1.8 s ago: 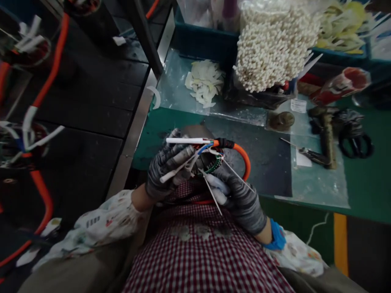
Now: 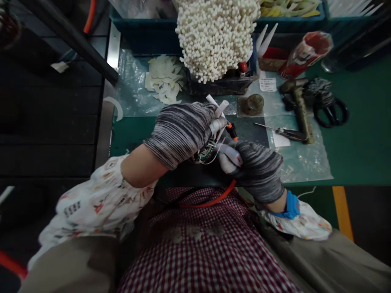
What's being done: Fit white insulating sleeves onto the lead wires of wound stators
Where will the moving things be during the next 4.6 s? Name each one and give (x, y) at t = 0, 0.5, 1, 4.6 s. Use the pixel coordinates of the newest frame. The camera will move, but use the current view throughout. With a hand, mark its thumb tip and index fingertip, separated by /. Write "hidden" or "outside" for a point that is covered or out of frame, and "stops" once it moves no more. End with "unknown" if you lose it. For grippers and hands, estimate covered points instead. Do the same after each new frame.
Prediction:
wound stator with orange cable: (205, 145) (199, 144) (192, 140) hidden
small white glue bottle: (231, 154) (268, 113) (256, 101) hidden
left hand: (219, 120)/(218, 115) (213, 148)/(198, 114) (195, 149)/(188, 111) (137, 165)/(151, 160)
right hand: (216, 153)/(221, 151) (264, 115)/(260, 110) (238, 131)/(235, 132) (207, 105)/(202, 99)

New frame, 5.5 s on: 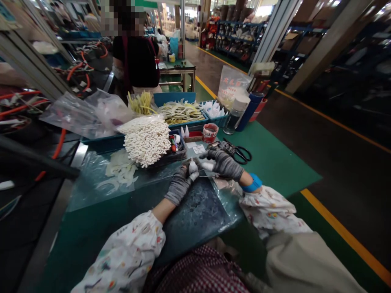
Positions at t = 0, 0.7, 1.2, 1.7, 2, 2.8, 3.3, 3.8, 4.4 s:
small white glue bottle: (193, 167) (187, 184) (182, 187) (184, 186) (185, 186) (184, 184) (187, 188) (182, 189) (176, 189)
dark gray rag: hidden (209, 164) (183, 173) (183, 175) (183, 178) (186, 179) (191, 181) (192, 183) (201, 175)
left hand: (196, 173)/(195, 164) (189, 191)/(189, 186) (184, 194)/(183, 189) unknown

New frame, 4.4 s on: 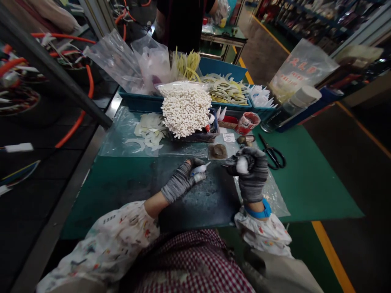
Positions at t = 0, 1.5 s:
dark gray rag: (233, 164) (274, 149)
left hand: (208, 175)/(204, 167) (191, 158)/(186, 143)
right hand: (237, 157)/(241, 154) (215, 146)/(221, 144)

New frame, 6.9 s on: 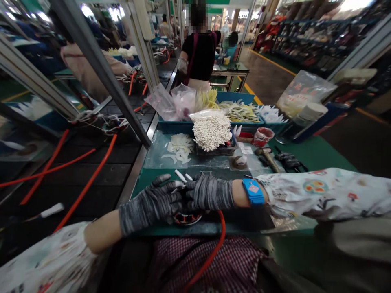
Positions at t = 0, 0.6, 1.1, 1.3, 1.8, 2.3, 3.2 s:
wound stator with orange cable: (187, 210) (192, 204) (190, 208) (194, 210) (206, 209) (187, 204) (187, 204)
curved green circuit board: hidden hidden (218, 199) (222, 221) (235, 214) (224, 180) (220, 196)
left hand: (182, 219)/(192, 205) (204, 208)/(200, 181) (216, 191)/(216, 185) (216, 207)/(218, 206) (217, 215)/(219, 187) (178, 183)/(185, 179) (166, 156)/(165, 154)

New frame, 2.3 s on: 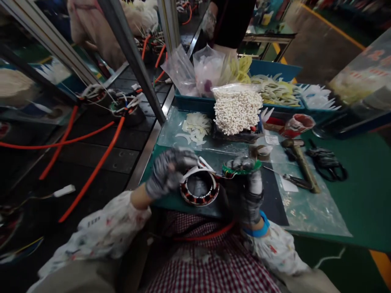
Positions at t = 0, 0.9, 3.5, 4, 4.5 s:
wound stator with orange cable: (199, 187) (199, 187) (207, 202) (209, 203) (209, 200)
curved green circuit board: (243, 169) (235, 185) hidden hidden hidden
left hand: (190, 164)/(197, 161) (179, 134)/(178, 132) (201, 233)/(196, 186) (213, 245)/(214, 190) (221, 229)/(197, 182)
right hand: (234, 174)/(219, 165) (240, 188)/(230, 185) (205, 231)/(195, 225) (218, 222)/(215, 187) (223, 216)/(216, 193)

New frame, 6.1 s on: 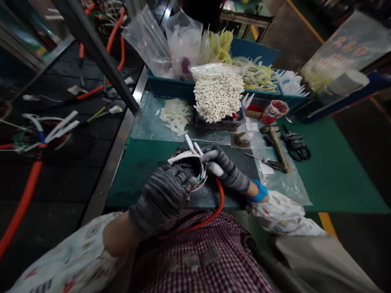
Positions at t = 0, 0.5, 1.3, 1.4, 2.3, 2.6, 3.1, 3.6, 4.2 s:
curved green circuit board: (194, 179) (183, 179) (197, 180) (197, 180) (195, 181) (197, 179) (198, 180) (197, 179) hidden
white cable tie: hidden hidden (213, 196) (208, 202) hidden hidden (197, 190) (197, 185) hidden
left hand: (193, 185)/(195, 184) (174, 192)/(192, 183) (198, 189)/(195, 184) (197, 189)/(194, 184) (200, 187)/(200, 180) (199, 189)/(199, 180) (199, 188)/(200, 180) (198, 189)/(201, 180) (191, 188)/(195, 184)
right hand: (209, 161)/(203, 157) (224, 120)/(235, 116) (238, 209)/(236, 208) (227, 224)/(216, 217) (198, 181)/(196, 178) (200, 187)/(196, 183) (204, 189)/(199, 188) (202, 195)/(196, 194) (209, 152)/(209, 142)

